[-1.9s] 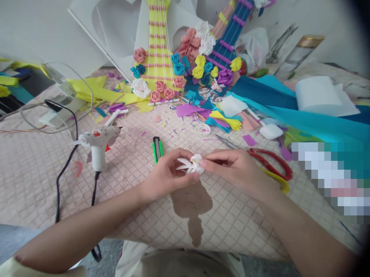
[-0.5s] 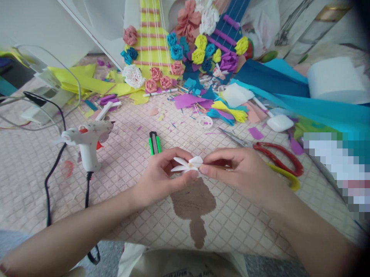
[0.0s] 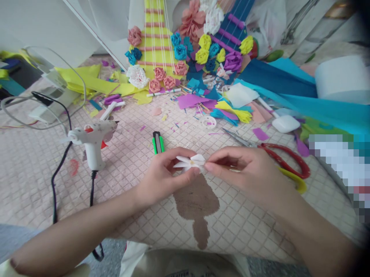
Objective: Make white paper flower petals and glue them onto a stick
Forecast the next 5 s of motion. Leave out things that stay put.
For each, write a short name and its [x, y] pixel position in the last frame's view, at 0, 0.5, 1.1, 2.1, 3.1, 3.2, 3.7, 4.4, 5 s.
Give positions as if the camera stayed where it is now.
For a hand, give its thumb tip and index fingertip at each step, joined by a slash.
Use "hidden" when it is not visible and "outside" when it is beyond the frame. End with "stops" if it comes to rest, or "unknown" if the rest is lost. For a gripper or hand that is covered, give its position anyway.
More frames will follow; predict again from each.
white paper flower: [193, 162] [191, 162] [190, 164] [189, 164] [188, 168] [188, 166] [189, 162] [185, 159] [184, 158]
thin wooden stick: [225, 168] [225, 167] [225, 167] [222, 165] [220, 164] [221, 163] [222, 162] [220, 160] [219, 159]
left hand: [200, 171]/[197, 162] [200, 168]/[196, 159] [200, 170]/[196, 163] [195, 161]/[193, 161] [192, 158]/[193, 161] [189, 155]/[193, 159] [194, 167]/[194, 159] [190, 163]/[188, 155] [187, 163]/[185, 155]
right hand: [208, 165]/[206, 169] [210, 165]/[206, 167] [210, 167]/[206, 171] [207, 165]/[202, 162] [205, 165]/[201, 157] [205, 164]/[202, 157] [206, 162]/[203, 156] [209, 161]/[204, 163] [209, 160]/[205, 161]

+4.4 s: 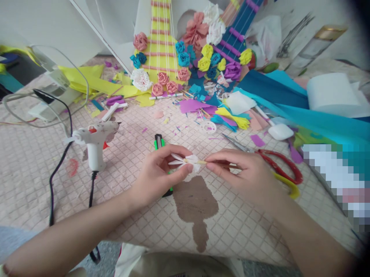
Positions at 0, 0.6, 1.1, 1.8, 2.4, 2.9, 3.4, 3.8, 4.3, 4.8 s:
white paper flower: [188, 162] [187, 162] [187, 160] [185, 158] [184, 159] [184, 158] [183, 158] [183, 159] [180, 162] [182, 159]
left hand: [193, 166]/[191, 159] [191, 167]/[189, 159] [194, 169]/[193, 152] [193, 166]/[190, 158] [190, 167]/[189, 160] [191, 166]/[189, 158] [190, 166]/[188, 159] [191, 166]/[190, 159] [190, 165]/[189, 167] [191, 166]/[189, 159]

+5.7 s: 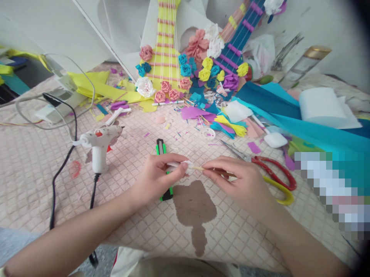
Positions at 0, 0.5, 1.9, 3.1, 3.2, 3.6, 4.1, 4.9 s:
white paper flower: [184, 165] [186, 163] [188, 168] [184, 162] [181, 158] [178, 158] [175, 154] [174, 155]
thin wooden stick: [217, 172] [218, 170] [213, 173] [214, 172] [213, 171] [212, 168] stops
left hand: [188, 166]/[189, 167] [190, 167]/[190, 162] [182, 165]/[182, 168] [193, 167]/[190, 161] [188, 162]/[186, 159] [185, 160]/[183, 157] [180, 158]/[178, 153] [180, 159]/[178, 154]
right hand: [208, 171]/[202, 171] [208, 170]/[205, 170] [207, 170]/[203, 173] [209, 172]/[204, 167] [209, 171]/[205, 165] [210, 170]/[206, 170] [210, 169]/[208, 169] [213, 168]/[211, 169]

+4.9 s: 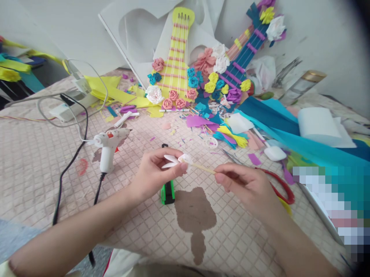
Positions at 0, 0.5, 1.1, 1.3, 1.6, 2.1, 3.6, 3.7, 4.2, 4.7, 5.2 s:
white paper flower: [181, 161] [175, 156] [184, 159] [183, 162] [186, 159] [195, 174] [166, 195] [185, 203] hidden hidden hidden
thin wooden stick: [215, 173] [217, 170] [227, 174] [232, 168] [221, 167] [214, 165] [218, 170] [220, 169] [257, 163] [232, 156] [218, 161]
left hand: [187, 165]/[185, 160] [183, 162]/[182, 154] [188, 168]/[188, 159] [189, 169]/[188, 161] [190, 167]/[189, 161] [198, 178]/[199, 174] [163, 193]/[166, 198] [175, 193]/[183, 198] [238, 89]/[243, 82] [217, 129]/[217, 132] [198, 155]/[202, 148]
right hand: [217, 176]/[214, 177] [221, 173]/[220, 176] [226, 166]/[236, 190] [227, 164]/[236, 186] [219, 164]/[220, 163] [208, 180]/[201, 177] [216, 170]/[211, 182] [221, 168]/[214, 179] [251, 153]/[238, 163] [230, 154]/[225, 162] [222, 165]/[217, 167]

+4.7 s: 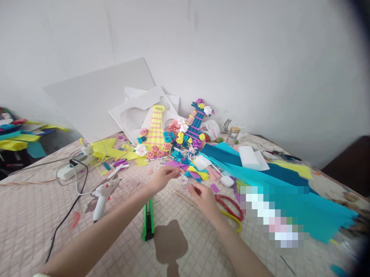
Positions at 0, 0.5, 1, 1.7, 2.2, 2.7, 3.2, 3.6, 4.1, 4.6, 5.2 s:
thin wooden stick: [192, 187] [186, 193] [187, 188] [186, 189] [185, 188] [181, 191] [182, 190] [181, 192] [178, 193] stops
left hand: [179, 170]/[181, 172] [171, 190]/[174, 185] [173, 188]/[174, 189] [173, 186]/[172, 189] [168, 182]/[169, 185] stops
right hand: [189, 186]/[189, 193] [189, 196]/[187, 198] [192, 190]/[189, 191] [191, 191]/[188, 194] [190, 190]/[188, 190] [185, 194]/[185, 199] [185, 194]/[186, 196] [183, 197]/[184, 198] [180, 196]/[180, 199] [183, 192]/[180, 201] [182, 193]/[181, 205]

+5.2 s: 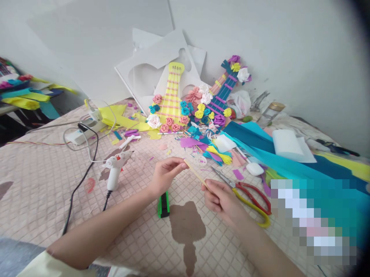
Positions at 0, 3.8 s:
small white paper square: [224, 143] [191, 187]
right hand: [206, 180]/[203, 192] [197, 175]/[200, 184]

